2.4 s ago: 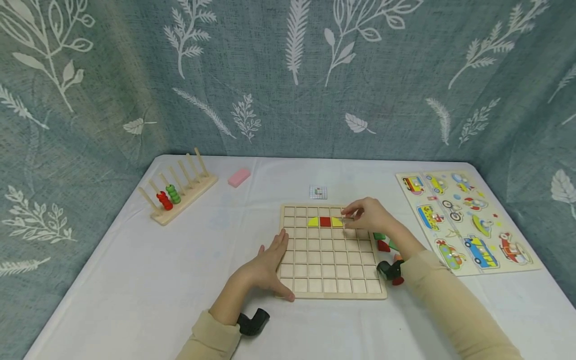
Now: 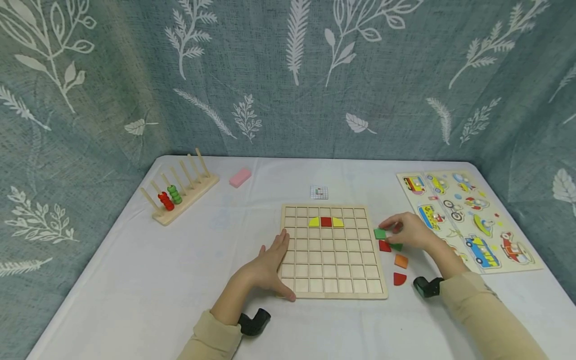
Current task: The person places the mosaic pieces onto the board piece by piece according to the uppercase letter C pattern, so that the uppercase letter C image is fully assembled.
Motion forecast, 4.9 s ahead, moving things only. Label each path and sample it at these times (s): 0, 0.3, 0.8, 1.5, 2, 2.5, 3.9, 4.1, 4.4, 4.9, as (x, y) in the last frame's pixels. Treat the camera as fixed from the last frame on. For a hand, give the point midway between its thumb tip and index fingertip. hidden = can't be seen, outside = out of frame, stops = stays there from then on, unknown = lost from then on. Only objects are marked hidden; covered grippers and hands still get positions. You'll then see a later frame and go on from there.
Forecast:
green square tile: (380, 234) (380, 234) (380, 234) (375, 233) (363, 232) (346, 230) (317, 232) stops
right hand: (368, 232) (368, 233) (369, 233) (362, 232) (353, 231) (335, 229) (307, 231) stops

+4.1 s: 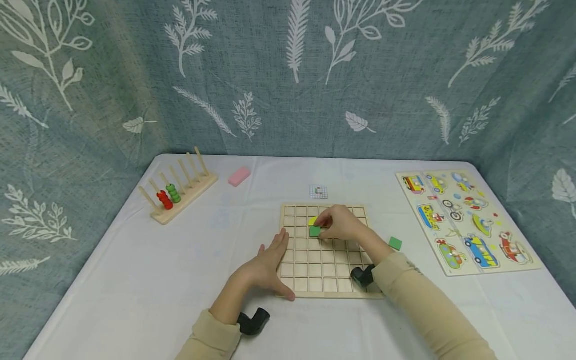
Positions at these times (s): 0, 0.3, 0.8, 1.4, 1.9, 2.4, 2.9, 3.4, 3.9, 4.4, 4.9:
right hand: (305, 230) (304, 231) (304, 231) (305, 229) (311, 227) (322, 228) (336, 229) (350, 233) (363, 236) (372, 239) (377, 241)

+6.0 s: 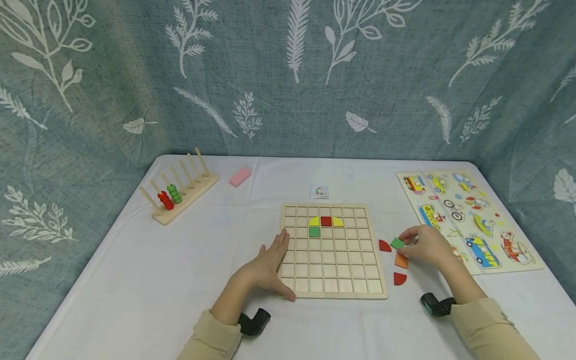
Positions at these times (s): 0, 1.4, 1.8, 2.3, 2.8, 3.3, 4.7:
green square tile: (398, 244) (382, 239) (367, 238) (351, 238) (340, 238) (326, 241) (314, 242)
right hand: (383, 244) (369, 239) (355, 238) (340, 238) (329, 238) (317, 240) (304, 241)

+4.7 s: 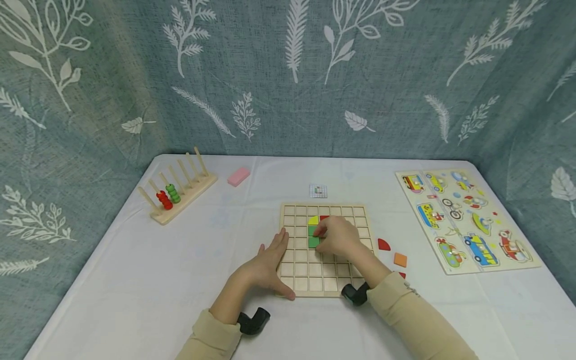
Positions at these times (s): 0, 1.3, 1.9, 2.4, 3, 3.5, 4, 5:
right hand: (304, 241) (317, 239) (339, 239) (356, 246) (370, 262) (377, 274) (379, 276) (382, 278)

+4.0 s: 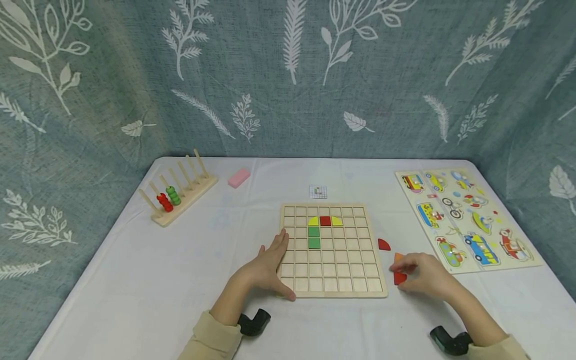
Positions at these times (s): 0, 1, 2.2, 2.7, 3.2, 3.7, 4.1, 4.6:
red quarter-circle tile: (400, 278) (401, 279) (399, 273) (392, 272) (378, 269) (360, 265) (350, 265) (338, 262)
right hand: (378, 276) (382, 278) (380, 273) (375, 271) (362, 268) (345, 265) (334, 264) (323, 262)

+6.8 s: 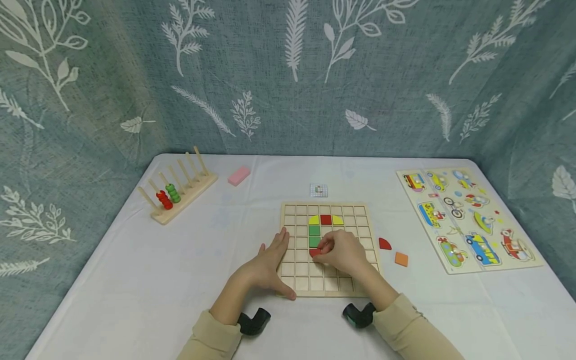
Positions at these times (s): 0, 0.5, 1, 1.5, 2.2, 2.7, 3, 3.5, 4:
right hand: (304, 253) (305, 254) (309, 251) (313, 252) (330, 255) (349, 251) (357, 251) (370, 253) (377, 252)

